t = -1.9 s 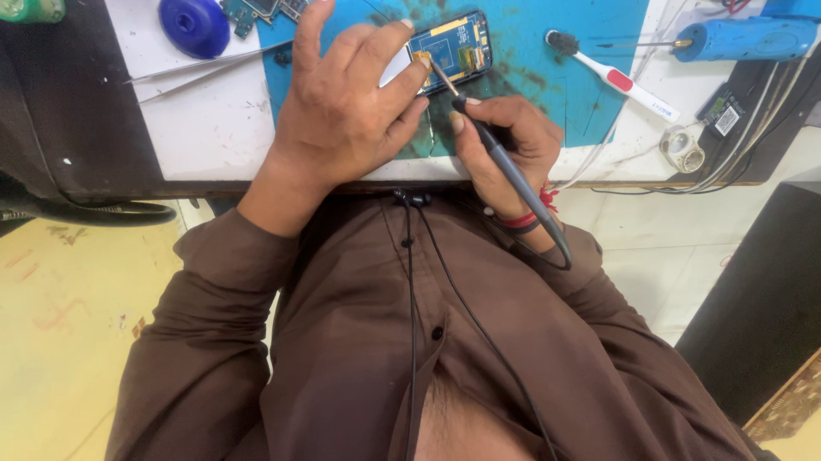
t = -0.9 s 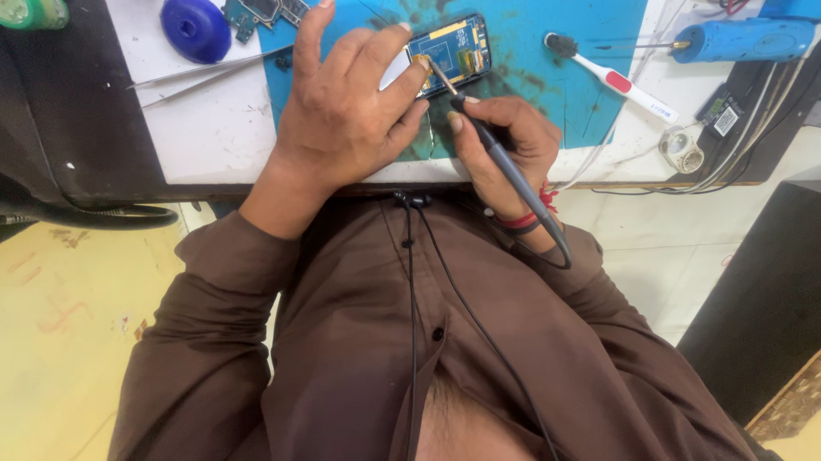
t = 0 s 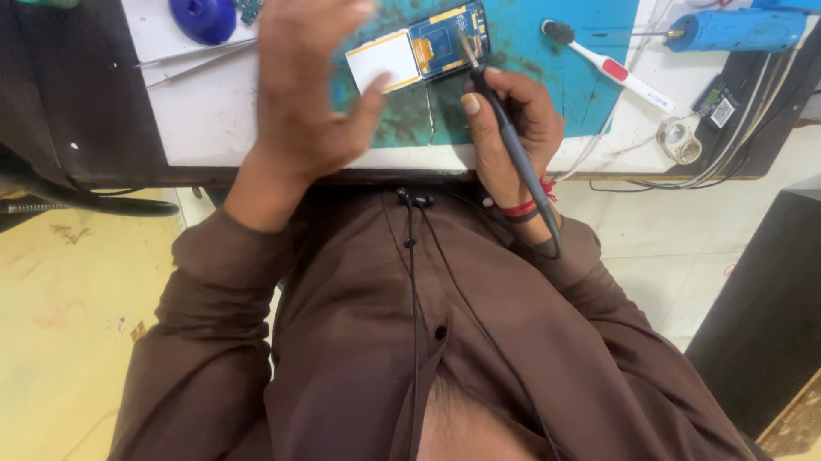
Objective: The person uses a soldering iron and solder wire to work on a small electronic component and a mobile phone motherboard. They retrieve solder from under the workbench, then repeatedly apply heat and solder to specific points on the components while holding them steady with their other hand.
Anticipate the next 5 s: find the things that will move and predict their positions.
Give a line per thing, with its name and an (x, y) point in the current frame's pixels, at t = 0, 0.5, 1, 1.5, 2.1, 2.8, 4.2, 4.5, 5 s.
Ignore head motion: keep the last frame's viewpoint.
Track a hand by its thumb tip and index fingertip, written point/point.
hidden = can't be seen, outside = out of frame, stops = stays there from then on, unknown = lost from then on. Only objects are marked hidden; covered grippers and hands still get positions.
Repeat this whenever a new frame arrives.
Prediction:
grey soldering iron: (508, 133) (499, 137) (502, 141) (506, 139) (502, 139) (503, 144) (495, 146) (487, 148) (482, 144)
left hand: (379, 76)/(355, 18) (314, 97)/(300, 74) (282, 91)/(279, 82) (269, 79)/(270, 79) (277, 67)/(280, 67) (315, 45)/(309, 56) (394, 67)/(397, 69) stops
right hand: (471, 96)/(487, 72) (460, 102)/(480, 70) (467, 105)/(485, 75) (472, 106)/(490, 74) (469, 104)/(487, 74) (469, 109)/(487, 79) (460, 106)/(479, 85) (453, 112)/(467, 101) (448, 109)/(463, 98)

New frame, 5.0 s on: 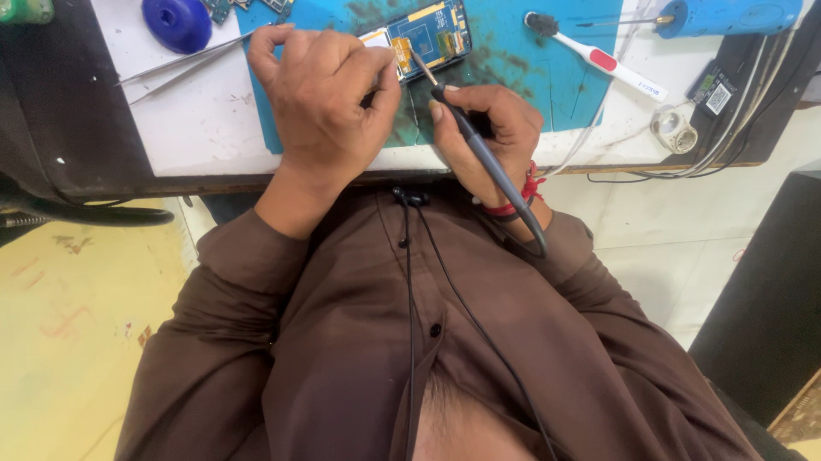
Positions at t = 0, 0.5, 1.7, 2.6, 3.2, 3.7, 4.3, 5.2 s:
thin solder wire piece: (399, 53) (399, 52) (400, 47) (404, 52) (404, 53) (406, 52) (403, 40) (391, 32)
left hand: (379, 70)/(385, 71) (378, 67)/(380, 70) (379, 63)/(381, 62) (380, 72)/(386, 69) (383, 73)/(389, 71) (383, 72)/(388, 70) (381, 60)/(386, 63) (366, 53)/(372, 51)

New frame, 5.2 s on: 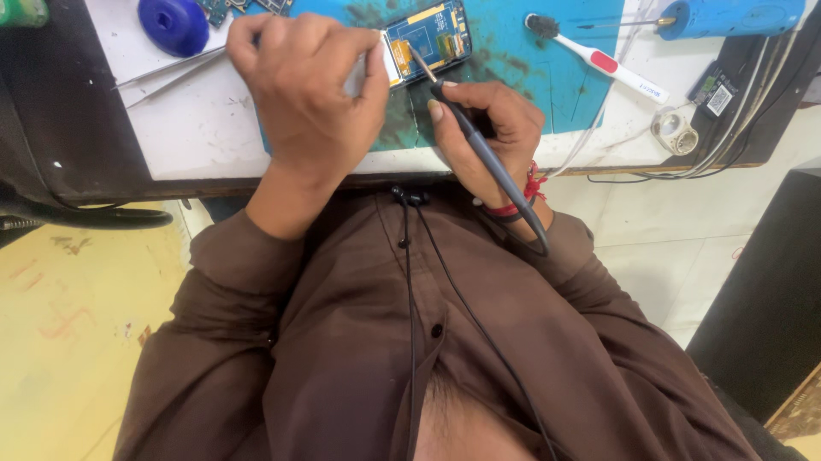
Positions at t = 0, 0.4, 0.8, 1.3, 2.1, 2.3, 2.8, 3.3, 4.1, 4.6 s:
grey soldering iron: (475, 140) (473, 139) (477, 144) (476, 145) (545, 158) (513, 161) (535, 172) (469, 140) (461, 133) (461, 133)
thin solder wire piece: (387, 35) (354, 56) (358, 58) (358, 58) (241, 86) (215, 92) stops
left hand: (363, 55)/(368, 53) (338, 77)/(335, 72) (340, 72)/(339, 67) (340, 71)/(339, 66) (308, 92)/(286, 49) (371, 90)/(348, 34) (384, 84)/(362, 29) (382, 86)/(375, 58) (378, 81)/(377, 57) (378, 80)/(378, 58)
right hand: (437, 105)/(450, 91) (437, 106)/(449, 92) (441, 110)/(452, 99) (440, 110)/(451, 100) (525, 107)/(536, 103) (498, 122)/(509, 109) (509, 130)/(519, 122) (431, 103)/(446, 94) (425, 100)/(438, 88) (425, 101)/(436, 90)

